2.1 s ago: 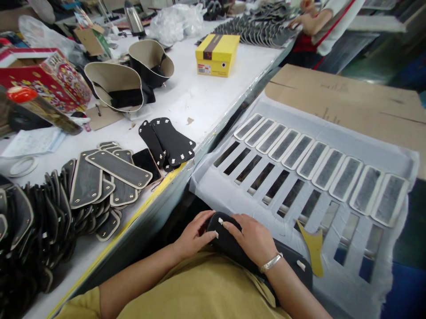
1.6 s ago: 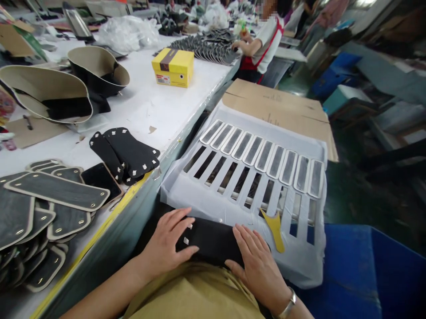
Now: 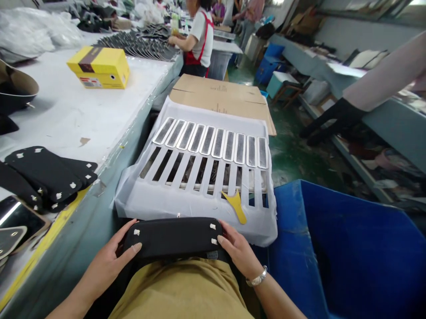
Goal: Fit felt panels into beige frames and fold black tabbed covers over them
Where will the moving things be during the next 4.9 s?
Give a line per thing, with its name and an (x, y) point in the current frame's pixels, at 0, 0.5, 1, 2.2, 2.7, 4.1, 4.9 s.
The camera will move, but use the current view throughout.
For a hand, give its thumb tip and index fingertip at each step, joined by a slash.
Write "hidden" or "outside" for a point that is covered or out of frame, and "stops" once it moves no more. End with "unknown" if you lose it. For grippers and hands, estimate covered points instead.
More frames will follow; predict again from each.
black tabbed cover: (174, 237) (173, 235) (172, 238) (155, 243) (168, 243) (177, 240) (174, 242)
left hand: (136, 241)/(134, 220) (208, 249)/(213, 219) (206, 247)/(213, 219) (125, 267)/(127, 239) (123, 240)/(127, 231) (152, 235)/(151, 222) (142, 232)/(146, 226)
right hand: (221, 236)/(218, 220) (220, 230)/(215, 219) (218, 222)/(215, 221) (150, 250)/(155, 216) (135, 237)/(144, 226) (217, 235)/(213, 223) (210, 222)/(208, 224)

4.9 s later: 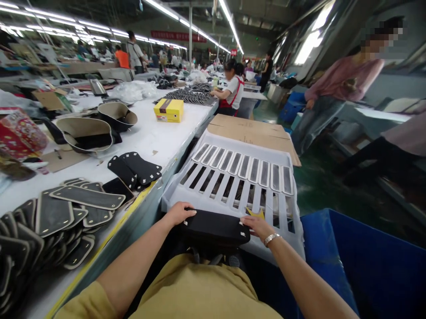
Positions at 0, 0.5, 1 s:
left hand: (195, 212)/(195, 211) (209, 239)/(211, 219) (201, 245)/(203, 223)
right hand: (242, 218)/(239, 222) (208, 240)/(208, 218) (217, 249)/(216, 229)

